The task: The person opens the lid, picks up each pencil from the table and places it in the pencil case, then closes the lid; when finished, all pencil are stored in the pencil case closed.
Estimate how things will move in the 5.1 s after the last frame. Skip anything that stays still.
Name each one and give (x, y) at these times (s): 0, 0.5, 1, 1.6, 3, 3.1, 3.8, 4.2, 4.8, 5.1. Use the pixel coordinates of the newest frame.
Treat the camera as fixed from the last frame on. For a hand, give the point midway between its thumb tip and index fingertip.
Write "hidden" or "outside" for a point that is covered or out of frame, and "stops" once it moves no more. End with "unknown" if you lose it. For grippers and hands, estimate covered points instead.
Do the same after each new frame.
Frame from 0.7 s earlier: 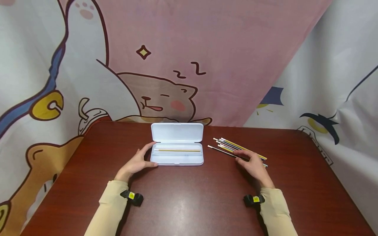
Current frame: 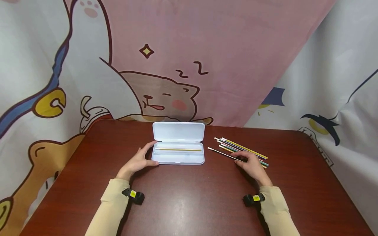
black pencil: (228, 155) (228, 155) (223, 153) (214, 153) (188, 150) (187, 150) (179, 149) stops
right hand: (238, 159) (238, 158) (233, 156) (221, 155) (198, 153) (197, 152) (187, 150) (185, 151) (189, 150) (195, 148)

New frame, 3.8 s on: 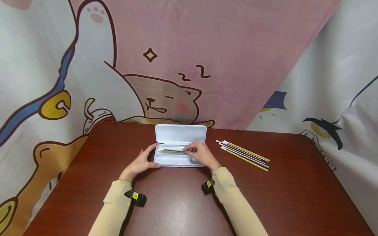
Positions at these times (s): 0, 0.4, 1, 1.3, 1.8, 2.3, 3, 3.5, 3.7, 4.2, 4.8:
right hand: (189, 152) (187, 153) (191, 152) (197, 150) (204, 153) (213, 156) (232, 157) (243, 158) (248, 160) (255, 162) (256, 165)

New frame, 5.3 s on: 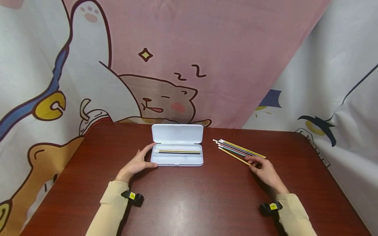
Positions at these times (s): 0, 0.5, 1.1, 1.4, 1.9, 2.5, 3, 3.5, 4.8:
yellow pencil: (239, 159) (237, 158) (234, 158) (232, 157) (226, 156) (217, 153) (207, 152) (196, 153) (178, 154)
right hand: (252, 164) (251, 164) (247, 164) (245, 163) (240, 160) (230, 157) (222, 154) (211, 154) (192, 153)

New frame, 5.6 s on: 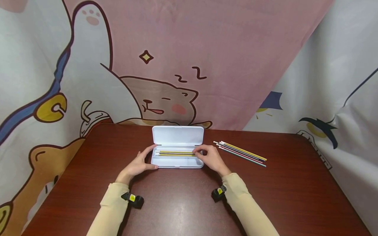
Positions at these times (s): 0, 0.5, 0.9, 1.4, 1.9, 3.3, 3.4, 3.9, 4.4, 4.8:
teal pencil: (242, 157) (242, 157) (242, 157) (242, 157) (242, 157) (236, 154) (234, 153) (225, 151) (214, 151) (203, 151)
right hand: (198, 153) (210, 152) (220, 154) (232, 155) (246, 156) (248, 158) (246, 157) (236, 154) (224, 153) (213, 153)

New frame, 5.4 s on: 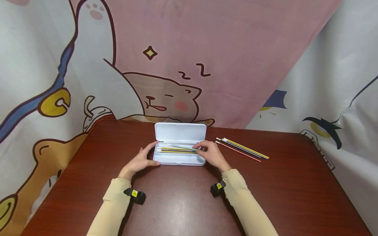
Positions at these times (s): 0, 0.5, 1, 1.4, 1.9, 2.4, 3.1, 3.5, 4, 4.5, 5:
teal pencil: (187, 148) (180, 149) (179, 151) stops
right hand: (199, 150) (191, 150) (188, 150) (190, 151) (207, 152) (228, 155) (250, 155) (255, 159) (254, 160) stops

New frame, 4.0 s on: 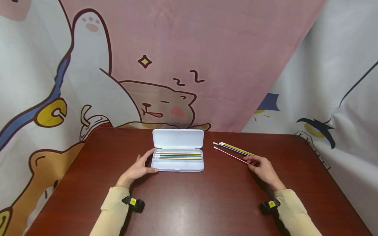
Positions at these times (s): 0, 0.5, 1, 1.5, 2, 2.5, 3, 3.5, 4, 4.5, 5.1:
red patterned pencil: (235, 157) (233, 157) (231, 157) (228, 156) (222, 155) (211, 152) (202, 150) (190, 152) (180, 152) stops
right hand: (251, 163) (250, 162) (248, 162) (245, 161) (237, 159) (228, 156) (219, 155) (208, 154) (198, 152) (193, 151) (201, 151)

